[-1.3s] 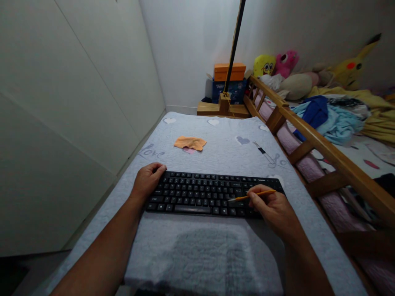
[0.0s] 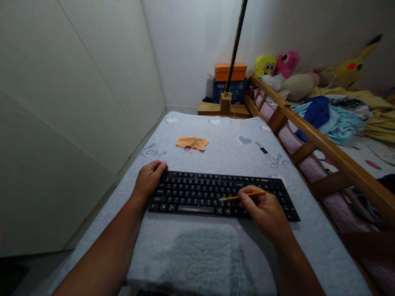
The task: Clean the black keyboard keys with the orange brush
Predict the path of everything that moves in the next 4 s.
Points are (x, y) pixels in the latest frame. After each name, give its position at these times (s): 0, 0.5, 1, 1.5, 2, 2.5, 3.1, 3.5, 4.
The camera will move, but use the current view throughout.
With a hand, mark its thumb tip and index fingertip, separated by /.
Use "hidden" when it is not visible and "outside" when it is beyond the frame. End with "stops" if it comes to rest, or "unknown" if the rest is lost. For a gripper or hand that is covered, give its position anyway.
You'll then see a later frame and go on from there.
small orange brush: (243, 196) (243, 196) (235, 195) (259, 196) (264, 196) (238, 196) (213, 188) (216, 193) (207, 191)
left hand: (166, 165)/(167, 171) (166, 165)/(167, 171) (166, 165)/(167, 171) (168, 166)/(168, 171) (166, 163)/(166, 164) (223, 205)/(229, 197) (217, 194)/(217, 195) (221, 195)/(223, 197) (209, 192)/(212, 194)
right hand: (240, 193)/(237, 198) (239, 195)/(238, 203) (233, 192)/(230, 197) (257, 193)/(255, 198) (261, 193)/(257, 200) (236, 196)/(236, 202) (296, 175)/(297, 174) (297, 181)/(297, 179) (295, 183)/(294, 181)

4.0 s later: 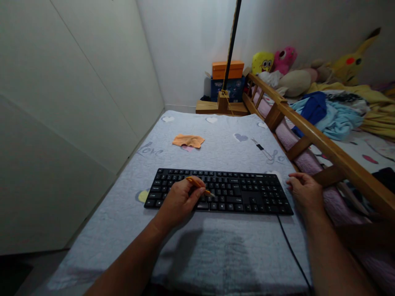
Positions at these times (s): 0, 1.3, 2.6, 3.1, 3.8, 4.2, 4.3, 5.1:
small orange brush: (200, 187) (151, 184) (137, 172) (139, 179) (134, 178) (136, 179) (137, 179) (140, 177)
left hand: (202, 188)/(205, 190) (157, 184)/(156, 188) (143, 169)/(144, 170) (147, 175)/(147, 180) (142, 174)/(144, 180) (142, 177)/(145, 181) (142, 176)/(144, 182) (147, 177)/(150, 177)

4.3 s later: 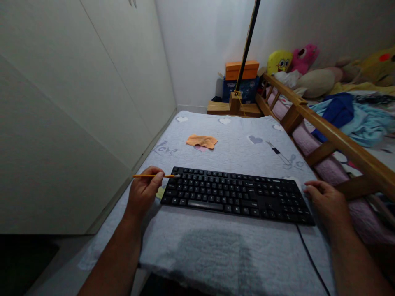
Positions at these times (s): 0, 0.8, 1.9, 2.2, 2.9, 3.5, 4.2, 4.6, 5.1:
small orange brush: (157, 176) (160, 174) (159, 178) (153, 176) (151, 177) (158, 179) (151, 175) (145, 179) (150, 174)
left hand: (161, 174)/(163, 179) (166, 175)/(168, 174) (163, 177)/(164, 181) (158, 174)/(160, 178) (156, 174)/(159, 178) (162, 178)/(164, 185) (155, 173)/(158, 178) (148, 174)/(152, 181) (155, 172)/(159, 176)

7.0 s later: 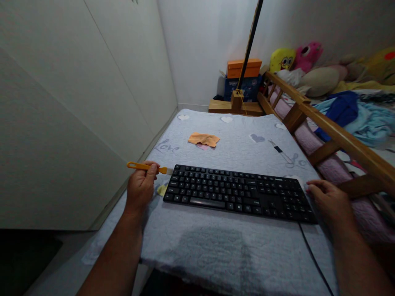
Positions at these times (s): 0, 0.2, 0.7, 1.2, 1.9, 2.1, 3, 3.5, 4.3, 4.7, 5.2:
small orange brush: (151, 168) (152, 170) (151, 177) (151, 169) (150, 176) (149, 172) (165, 175) (166, 175) (166, 176) (161, 175) (168, 177)
left hand: (155, 165)/(159, 168) (156, 167)/(159, 171) (155, 170)/(154, 180) (155, 166)/(158, 170) (155, 172)/(152, 181) (152, 168)/(155, 175) (173, 173)/(174, 176) (174, 175)/(173, 178) (172, 175)/(173, 179) (166, 172)/(168, 179) (173, 175)/(174, 182)

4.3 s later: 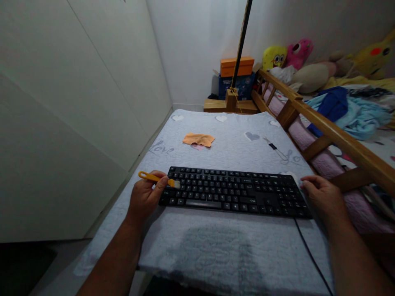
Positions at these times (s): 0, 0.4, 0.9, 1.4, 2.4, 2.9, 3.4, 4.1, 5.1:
small orange brush: (159, 179) (154, 179) (161, 180) (159, 179) (155, 181) (160, 182) (164, 180) (169, 183) (161, 181)
left hand: (165, 178)/(166, 182) (159, 175)/(162, 182) (166, 178)/(167, 185) (165, 176)/(168, 180) (160, 177)/(164, 186) (165, 178)/(166, 187) (171, 177)/(173, 179) (175, 180)/(177, 185) (167, 178)/(171, 184)

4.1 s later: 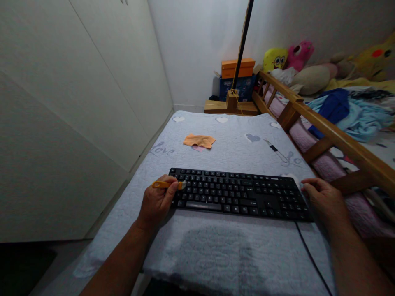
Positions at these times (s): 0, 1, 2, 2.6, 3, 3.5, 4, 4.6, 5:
small orange brush: (169, 185) (162, 183) (167, 186) (170, 189) (174, 189) (173, 188) (169, 187) (181, 190) (177, 191)
left hand: (176, 182)/(177, 187) (168, 180)/(171, 185) (172, 182)/(176, 186) (177, 186)/(179, 191) (181, 187)/(183, 193) (180, 185)/(182, 189) (175, 184)/(178, 189) (188, 188)/(189, 196) (185, 192)/(187, 194)
right hand: (304, 186)/(301, 185) (303, 186)/(301, 184) (303, 185)/(301, 184) (303, 185)/(301, 184) (304, 185)/(301, 184) (304, 186)/(301, 184) (303, 186)/(301, 185) (303, 186)/(300, 185) (307, 177)/(307, 176)

